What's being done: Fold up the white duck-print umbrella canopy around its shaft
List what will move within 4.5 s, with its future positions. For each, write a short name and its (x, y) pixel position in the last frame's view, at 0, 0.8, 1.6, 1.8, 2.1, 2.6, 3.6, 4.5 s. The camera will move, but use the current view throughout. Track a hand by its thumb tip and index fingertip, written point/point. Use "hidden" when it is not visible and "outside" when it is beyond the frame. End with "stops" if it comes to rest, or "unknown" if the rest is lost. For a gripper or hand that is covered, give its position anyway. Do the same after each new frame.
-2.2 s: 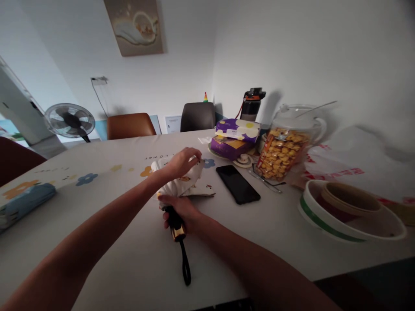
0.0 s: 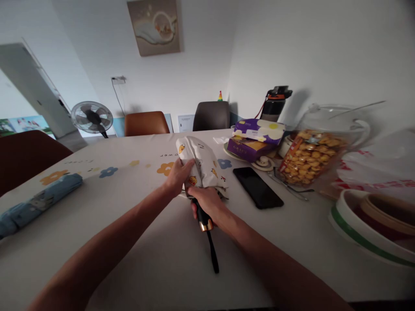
white duck-print folding umbrella: (197, 175) (194, 170) (219, 154) (208, 165) (194, 184) (193, 180) (189, 180) (187, 181)
left hand: (195, 160)/(194, 162) (193, 157)/(198, 159) (171, 160)/(172, 160) (169, 159)/(169, 158) (175, 155)/(176, 153) (226, 183)/(230, 185) (147, 169)/(147, 165) (178, 166)/(182, 172)
right hand: (187, 191)/(190, 199) (184, 186)/(186, 196) (202, 167)/(206, 180) (191, 179)/(196, 189) (180, 191)/(182, 200) (181, 197)/(181, 198) (189, 179)/(185, 194) (182, 187)/(183, 199)

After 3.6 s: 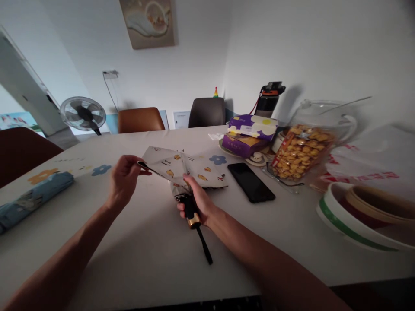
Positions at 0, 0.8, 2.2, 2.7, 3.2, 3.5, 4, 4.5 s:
white duck-print folding umbrella: (184, 175) (181, 177) (170, 176) (168, 178) (181, 170) (184, 171) (188, 167) (186, 167)
left hand: (140, 165)/(140, 162) (173, 162)/(177, 169) unknown
right hand: (183, 175)/(179, 190) (176, 183)/(178, 195) (177, 177)/(172, 194) (168, 190)/(165, 202) (177, 183)/(184, 191) (178, 180)/(182, 187) (185, 172)/(186, 187) (185, 171)/(187, 186)

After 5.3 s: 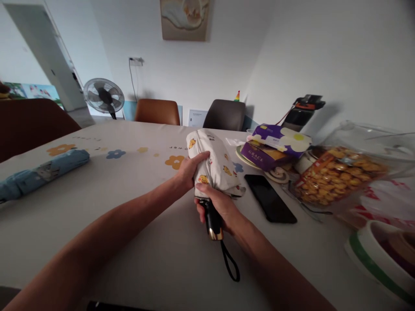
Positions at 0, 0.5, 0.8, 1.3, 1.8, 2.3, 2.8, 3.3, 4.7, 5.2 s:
white duck-print folding umbrella: (207, 173) (206, 172) (198, 182) (210, 185) (205, 182) (205, 178) (203, 177) (207, 175) (202, 171) (201, 183)
right hand: (197, 183)/(195, 195) (192, 188)/(194, 202) (185, 193)/(185, 207) (194, 187)/(194, 196) unknown

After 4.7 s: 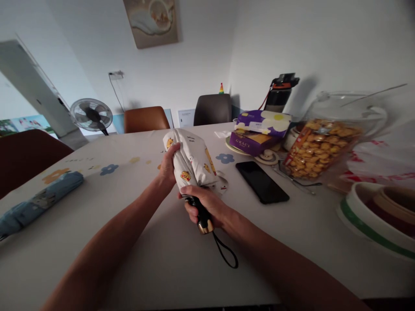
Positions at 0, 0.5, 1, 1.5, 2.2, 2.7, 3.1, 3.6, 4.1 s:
white duck-print folding umbrella: (189, 169) (189, 181) (195, 182) (194, 184) (189, 179) (188, 177) (189, 176) (189, 173) (186, 178)
left hand: (180, 144)/(194, 146) (156, 150)/(161, 152) (184, 148)/(185, 143) (220, 176)/(225, 178) (150, 175)/(148, 170) (144, 184)/(149, 183) (151, 186)/(155, 186) (147, 183)/(155, 183) (172, 153)/(176, 147)
right hand: (182, 189)/(181, 197) (179, 197)/(182, 204) (179, 199)/(183, 206) (178, 197)/(182, 202) (179, 190)/(183, 201) (191, 177)/(190, 195) (188, 189)/(191, 192) (188, 191)/(190, 194) (183, 196)/(185, 201)

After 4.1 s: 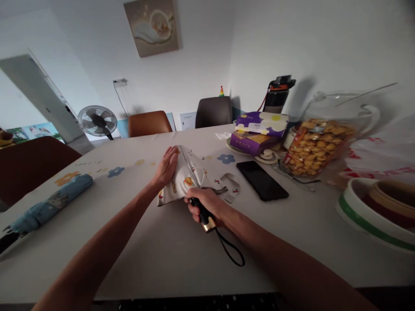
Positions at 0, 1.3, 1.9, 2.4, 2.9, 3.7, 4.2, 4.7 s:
white duck-print folding umbrella: (188, 178) (197, 171) (192, 171) (190, 171) (189, 187) (194, 185) (186, 184) (186, 179)
right hand: (186, 195)/(187, 199) (189, 192)/(192, 196) (183, 194)/(187, 202) (182, 190)/(184, 196) (175, 201)/(178, 205) (176, 201)/(179, 205) (176, 200)/(180, 201) (188, 183)/(187, 195)

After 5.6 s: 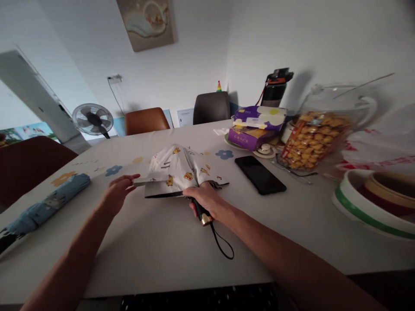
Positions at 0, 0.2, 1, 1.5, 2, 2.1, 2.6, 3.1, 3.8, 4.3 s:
white duck-print folding umbrella: (184, 174) (183, 175) (188, 170) (187, 169) (194, 156) (197, 154) (195, 153) (188, 159) (192, 163) (191, 165)
left hand: (132, 181)/(133, 180) (135, 179)/(136, 173) (185, 160)/(183, 160) (184, 158)/(182, 159) (187, 160)/(190, 162) (193, 168)/(195, 169) (172, 133)/(174, 140) (161, 146)/(161, 147) (186, 141)/(195, 146) (187, 146)/(197, 150)
right hand: (184, 193)/(190, 196) (183, 196)/(188, 200) (180, 186)/(183, 191) (178, 185)/(182, 189) (196, 161)/(196, 175) (200, 156)/(201, 170) (201, 156)/(204, 174) (194, 164)/(198, 182) (187, 175)/(190, 192) (187, 176)/(183, 188)

